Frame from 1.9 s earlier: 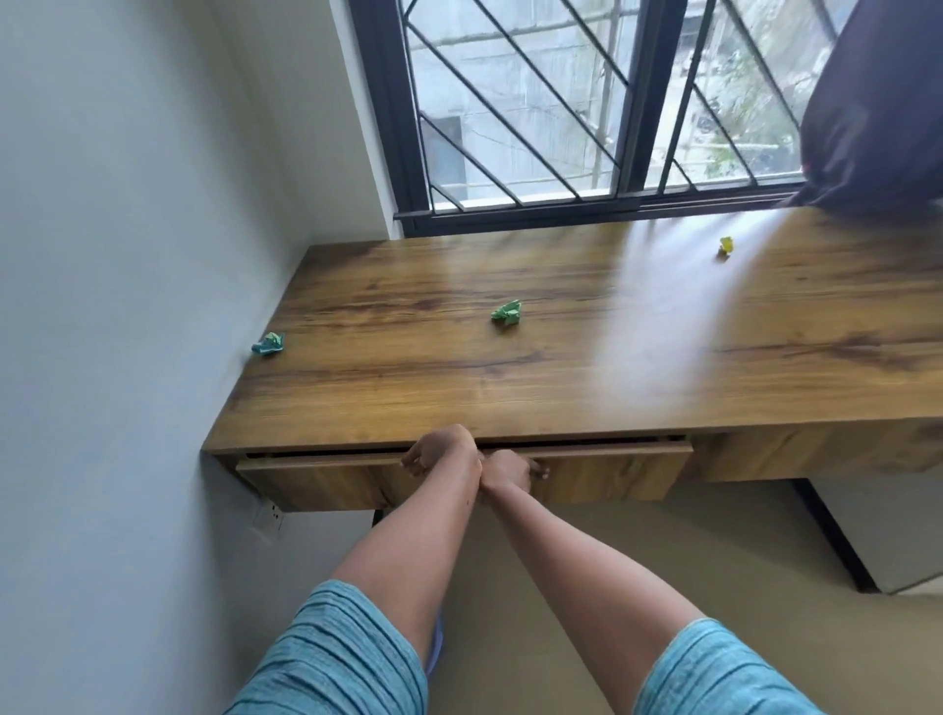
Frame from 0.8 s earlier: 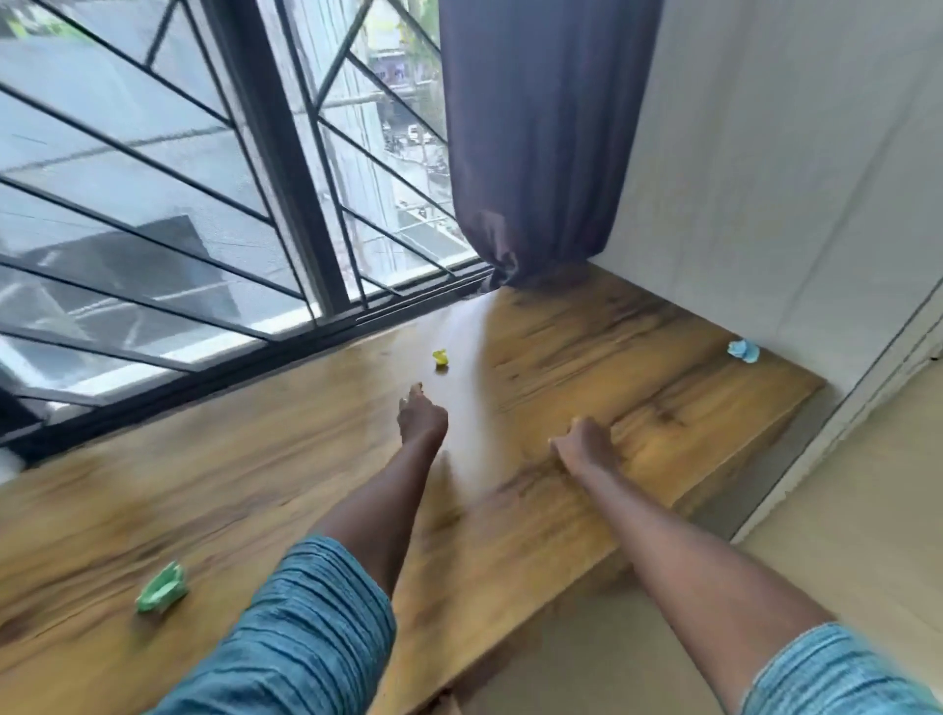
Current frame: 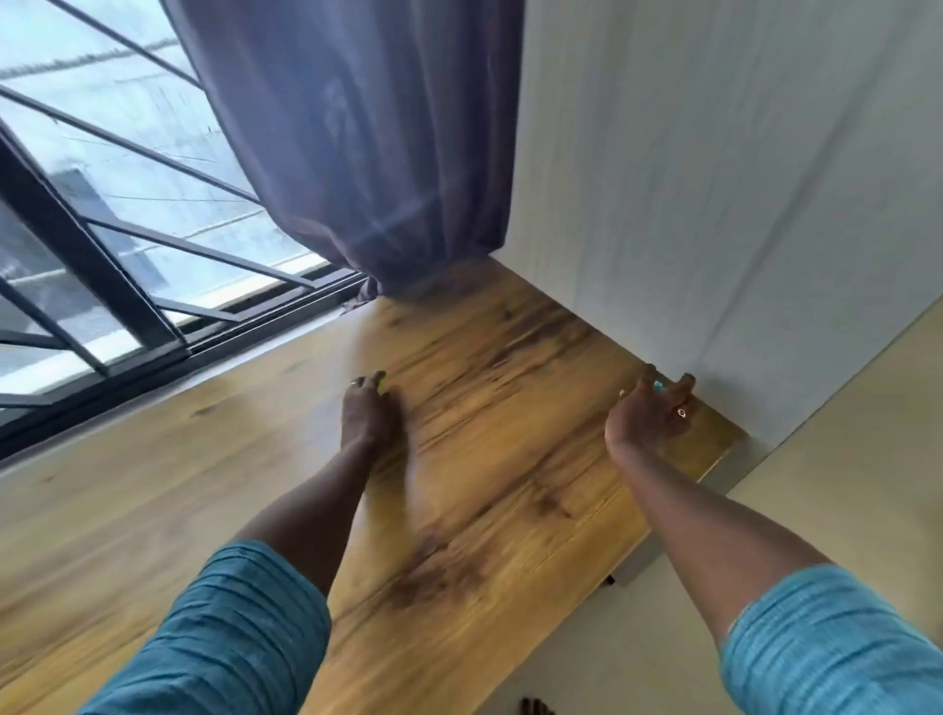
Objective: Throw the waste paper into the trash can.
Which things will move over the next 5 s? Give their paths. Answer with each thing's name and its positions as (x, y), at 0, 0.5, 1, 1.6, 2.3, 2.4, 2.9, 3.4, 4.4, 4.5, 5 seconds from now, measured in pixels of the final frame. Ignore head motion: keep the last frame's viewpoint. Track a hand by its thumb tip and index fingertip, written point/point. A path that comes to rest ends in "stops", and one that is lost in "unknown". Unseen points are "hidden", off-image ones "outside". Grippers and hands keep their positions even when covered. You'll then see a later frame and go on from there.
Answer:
crumpled yellow paper: (320, 412) (369, 414) (130, 670) outside outside outside outside outside hidden hidden hidden
crumpled light blue paper: (598, 388) (522, 375) (213, 597) outside outside outside outside hidden hidden hidden hidden

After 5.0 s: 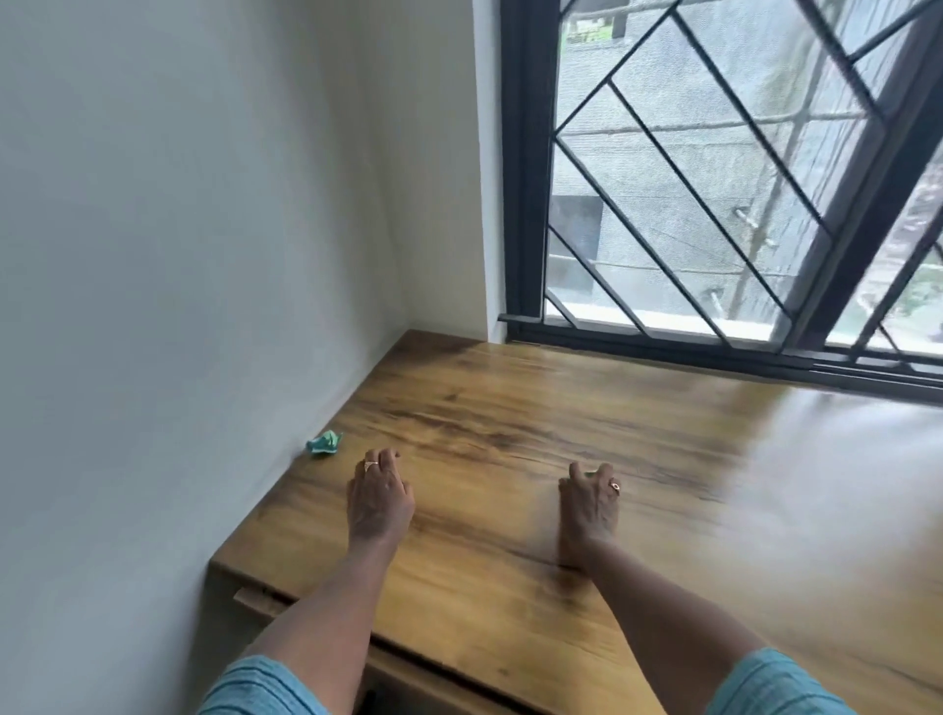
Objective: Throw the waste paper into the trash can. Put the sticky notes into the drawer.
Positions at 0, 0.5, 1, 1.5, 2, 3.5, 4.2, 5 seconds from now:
crumpled green paper: (591, 475) (448, 441) (433, 443) (348, 512) outside outside hidden hidden
crumpled teal paper: (323, 442) (328, 440) (345, 447) (323, 507) outside outside hidden hidden
left hand: (399, 480)/(394, 452) (333, 450)/(314, 417) (344, 445)/(337, 426) (321, 510)/(321, 500) outside outside outside outside
right hand: (571, 481)/(574, 473) (437, 447)/(442, 439) (432, 449)/(423, 429) (335, 534)/(329, 511) outside outside outside outside

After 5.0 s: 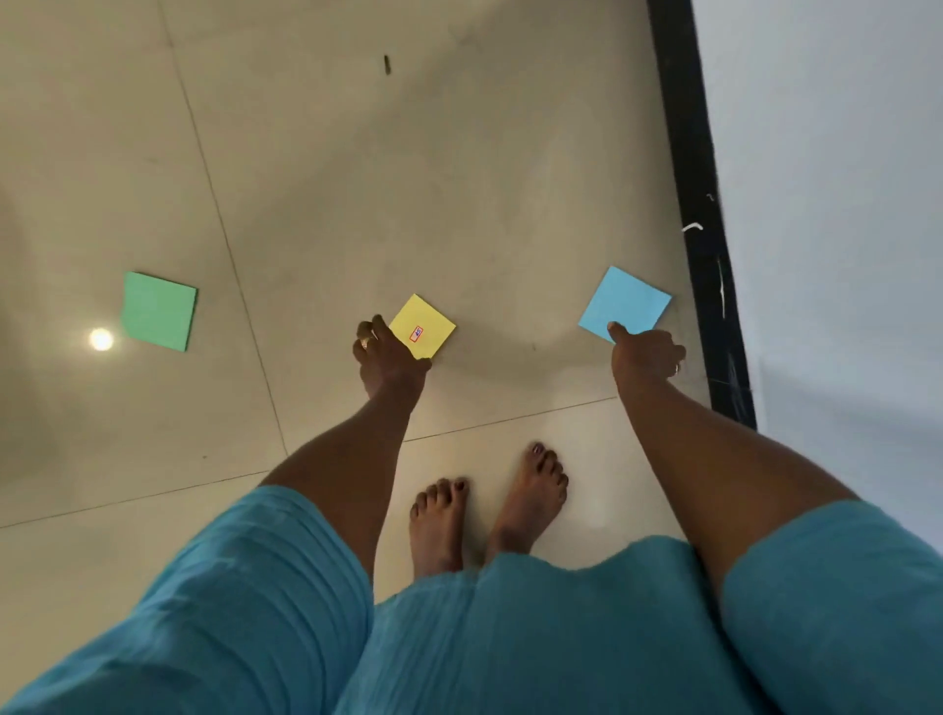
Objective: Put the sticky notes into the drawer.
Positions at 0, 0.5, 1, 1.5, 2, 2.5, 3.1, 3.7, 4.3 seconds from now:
yellow sticky note pad: (421, 327) (422, 329) (461, 363) (585, 620) outside hidden hidden hidden hidden
blue sticky note pad: (625, 305) (626, 306) (647, 374) outside hidden hidden hidden hidden hidden
left hand: (427, 361)/(374, 319) (441, 348)/(392, 317) (455, 363)/(435, 362) (586, 646)/(558, 599) unknown
right hand: (620, 319)/(651, 344) (597, 313)/(646, 333) (637, 395)/(657, 381) outside unknown

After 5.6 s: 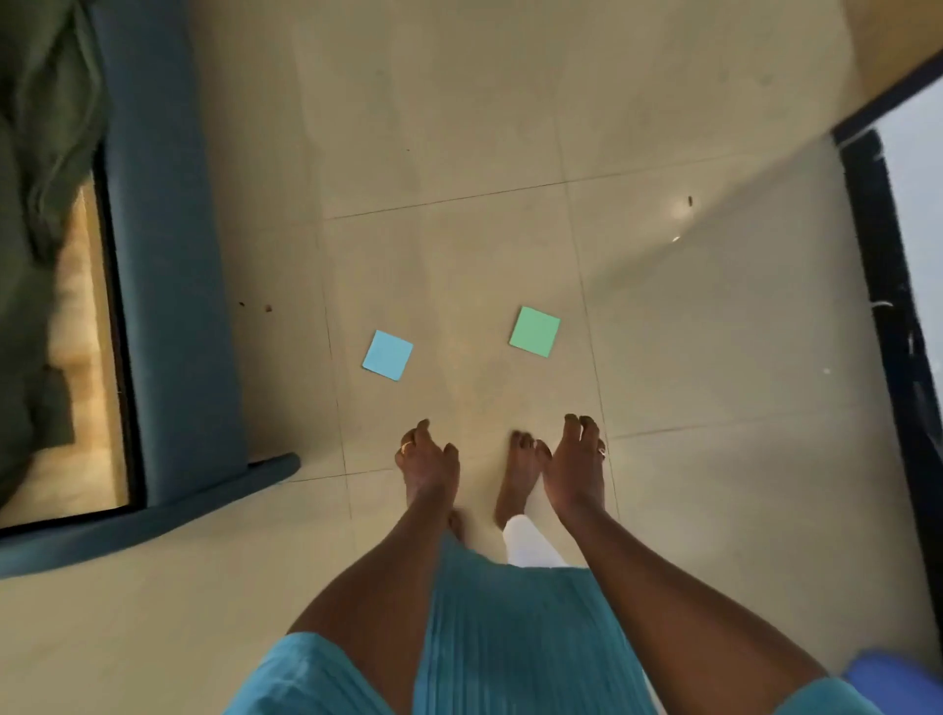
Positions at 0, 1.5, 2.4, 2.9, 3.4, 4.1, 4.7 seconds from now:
blue sticky note pad: (387, 354) (504, 362) outside outside hidden hidden hidden
green sticky note pad: (535, 330) (577, 374) outside outside hidden hidden hidden
left hand: (443, 447)/(423, 421) (484, 371)/(477, 367) outside outside unknown
right hand: (543, 440)/(569, 416) (572, 392)/(579, 386) outside outside unknown

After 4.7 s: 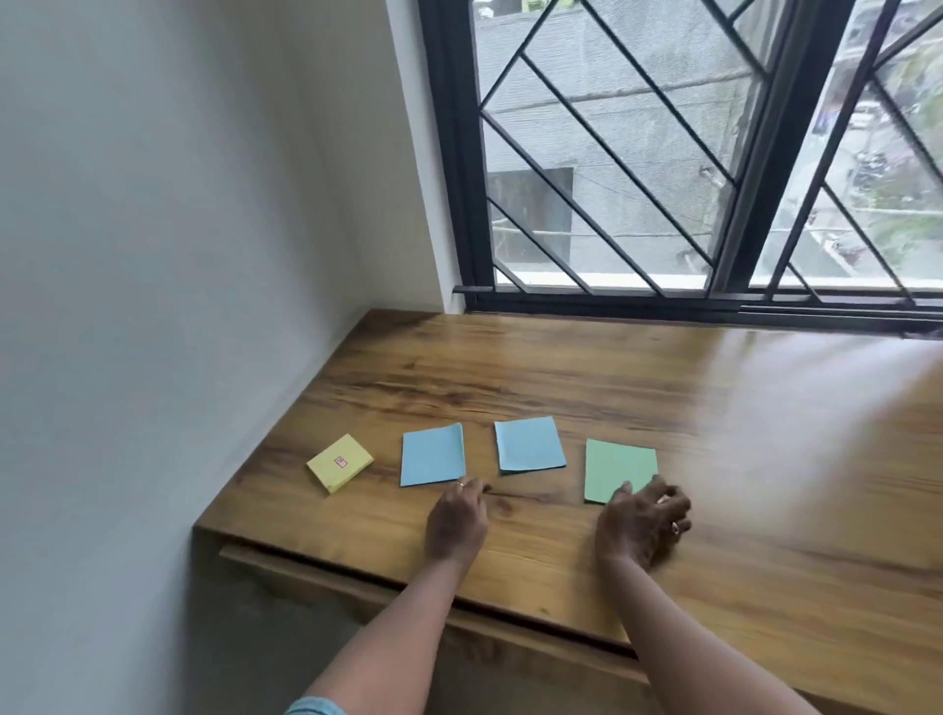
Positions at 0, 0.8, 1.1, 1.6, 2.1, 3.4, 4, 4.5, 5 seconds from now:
yellow sticky note pad: (340, 463) (340, 463) (340, 463) (340, 463) (340, 463) (340, 463) (350, 458) (352, 465) (375, 580)
blue sticky note pad: (433, 454) (433, 454) (433, 454) (433, 454) (433, 454) (433, 454) (431, 453) (446, 467) (501, 576)
wooden drawer: (494, 649) (467, 619) (469, 625) (459, 683) outside outside stops
left hand: (474, 493)/(485, 478) (409, 661)/(432, 615) (414, 621)/(422, 596) outside outside outside (351, 487)/(311, 434) (348, 497)/(315, 453) (374, 647)/(320, 592)
right hand: (631, 491)/(656, 490) (461, 676)/(474, 621) (450, 673)/(467, 629) outside outside outside (405, 466)/(447, 461) (418, 488)/(468, 476) (488, 636)/(520, 596)

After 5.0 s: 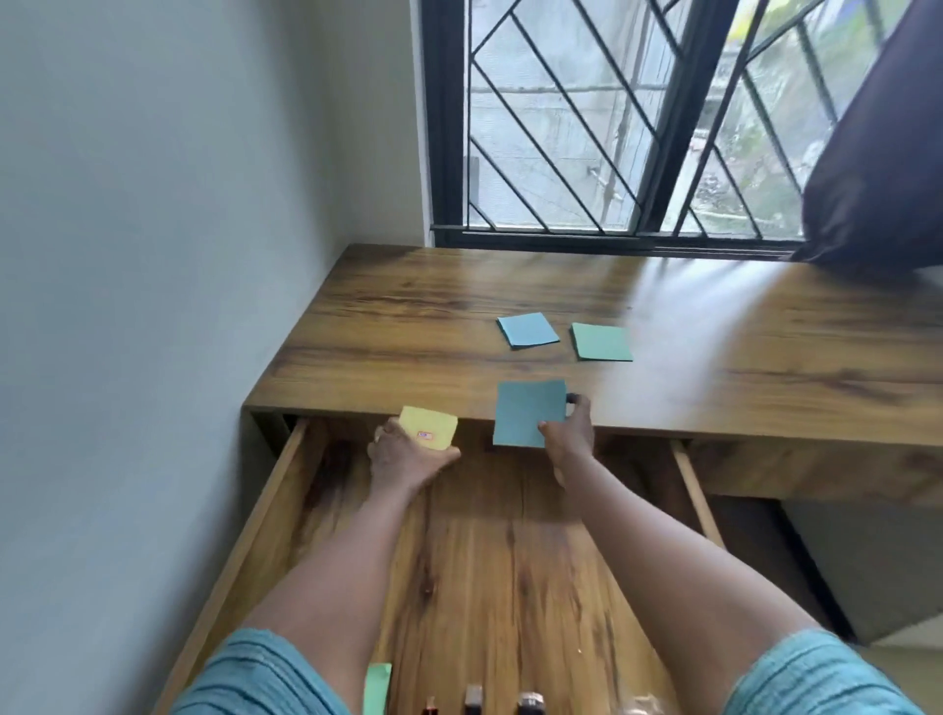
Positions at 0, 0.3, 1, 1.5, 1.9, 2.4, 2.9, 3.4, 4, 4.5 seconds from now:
yellow sticky note pad: (427, 429) (490, 537) (530, 571) (534, 577) (541, 581) (542, 590) stops
blue sticky note pad: (529, 413) (598, 532) (615, 589) (624, 588) (623, 587) (631, 588) stops
blue sticky note pad: (528, 330) (528, 330) (528, 330) (528, 330) (528, 330) (528, 330) (530, 330) (522, 335) (476, 405) (382, 578)
green sticky note pad: (601, 342) (601, 342) (601, 342) (601, 342) (601, 342) (601, 342) (596, 338) (603, 348) (591, 420) (531, 571)
left hand: (458, 449)/(396, 428) (528, 563)/(458, 535) (577, 589)/(501, 561) (578, 598)/(523, 555) (576, 586)/(520, 554) (527, 402)/(477, 381) (516, 323)/(487, 306) (512, 343)/(492, 328) (459, 429)/(456, 418) (371, 626)/(378, 603)
right hand: (546, 424)/(562, 400) (618, 547)/(639, 516) (641, 602)/(658, 554) (636, 617)/(630, 567) (629, 596)/(633, 551) (638, 423)/(643, 414) (582, 340)/(621, 342) (623, 354)/(636, 352) (618, 424)/(618, 420) (561, 581)/(563, 570)

